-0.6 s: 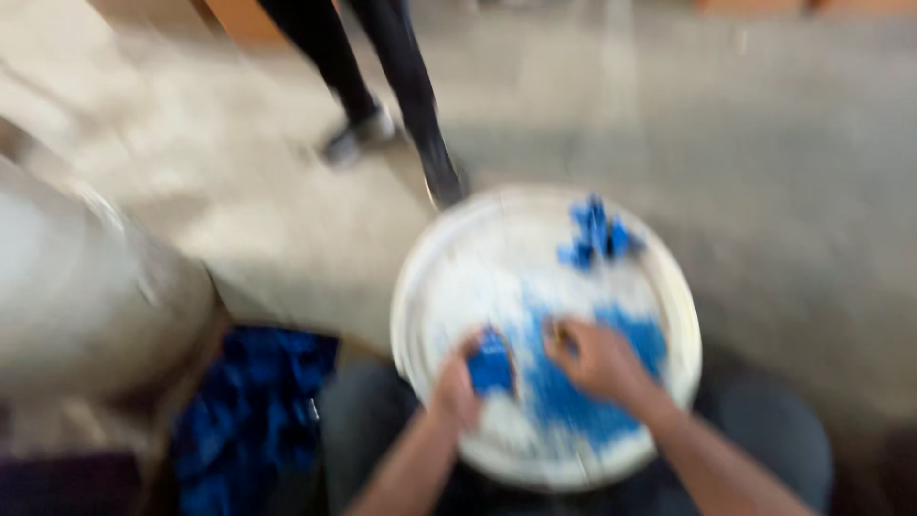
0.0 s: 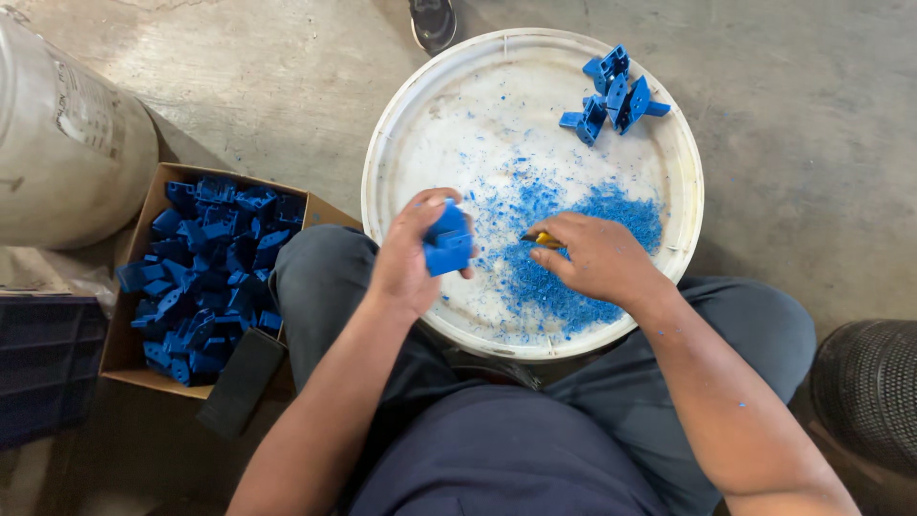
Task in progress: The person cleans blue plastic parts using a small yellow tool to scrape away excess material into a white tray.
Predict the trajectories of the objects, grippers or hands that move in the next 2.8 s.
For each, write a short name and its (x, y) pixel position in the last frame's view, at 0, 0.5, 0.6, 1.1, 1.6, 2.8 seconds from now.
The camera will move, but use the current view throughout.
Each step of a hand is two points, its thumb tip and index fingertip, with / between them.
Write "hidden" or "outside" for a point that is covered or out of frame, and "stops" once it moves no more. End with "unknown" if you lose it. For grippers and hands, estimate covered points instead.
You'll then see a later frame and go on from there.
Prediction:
small yellow scraping tool: (543, 238) (625, 180) (651, 140) (609, 159) (596, 148) (592, 161)
blue plastic part: (586, 120) (586, 120) (586, 120) (592, 146) (540, 188) (521, 174)
left hand: (429, 200)/(448, 192) (270, 250)/(260, 225) (361, 245)/(353, 216) (541, 211)/(530, 180) (532, 173)/(539, 141) (508, 148)/(513, 136)
right hand: (528, 259)/(524, 239) (617, 199)/(615, 176) (635, 164)/(644, 138) (591, 165)/(608, 157) (580, 131)/(566, 122) (576, 170)/(575, 160)

